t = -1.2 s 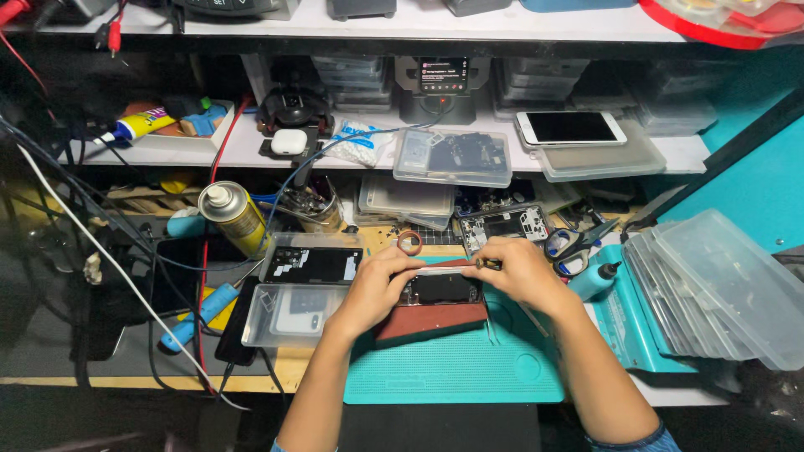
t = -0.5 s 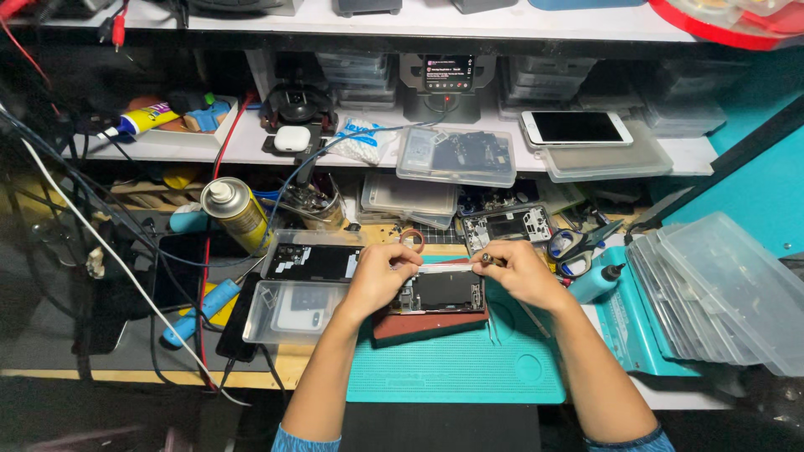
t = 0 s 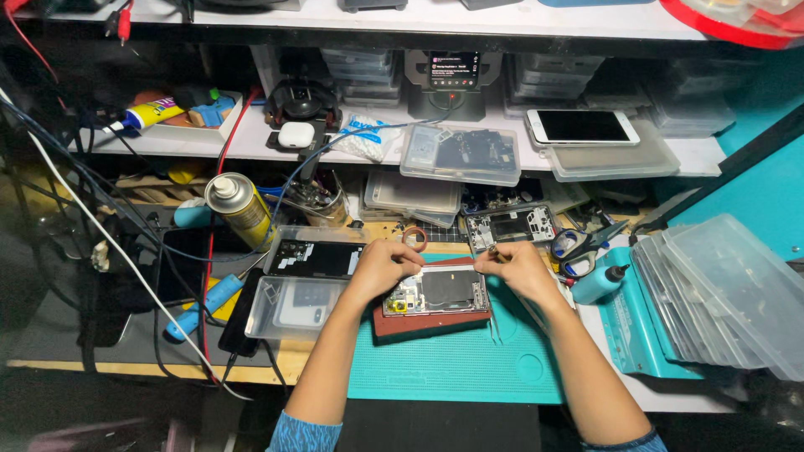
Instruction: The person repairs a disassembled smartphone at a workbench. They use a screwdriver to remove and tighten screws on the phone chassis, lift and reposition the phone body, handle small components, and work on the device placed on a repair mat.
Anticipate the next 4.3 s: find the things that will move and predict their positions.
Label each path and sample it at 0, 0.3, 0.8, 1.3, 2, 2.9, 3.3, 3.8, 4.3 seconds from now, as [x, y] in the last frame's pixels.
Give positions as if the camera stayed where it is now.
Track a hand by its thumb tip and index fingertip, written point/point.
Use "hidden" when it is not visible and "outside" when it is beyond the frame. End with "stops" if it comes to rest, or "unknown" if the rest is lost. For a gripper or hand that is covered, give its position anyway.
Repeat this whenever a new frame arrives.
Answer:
disassembled smartphone chassis: [436, 293] [436, 293] [436, 293] [436, 293] [436, 293] [437, 291] [436, 294] [408, 277] [452, 247]
small precision screwdriver: [498, 257] [496, 253] [467, 230] [352, 252] [377, 245] [471, 240] [502, 248] [518, 242] [542, 227]
left hand: [428, 265]/[429, 256] [424, 264]/[426, 256] [407, 258]/[406, 251] [252, 297]/[238, 285] [248, 296]/[247, 292] [416, 315]/[404, 257] [406, 324]/[398, 264] [395, 308]/[371, 242] [463, 284]/[431, 211]
right hand: [471, 262]/[472, 256] [471, 251]/[475, 255] [457, 222]/[448, 238] [327, 254]/[319, 262] [356, 246]/[349, 257] [459, 250]/[459, 252] [483, 255]/[484, 245] [498, 245]/[500, 239] [514, 231]/[518, 217]

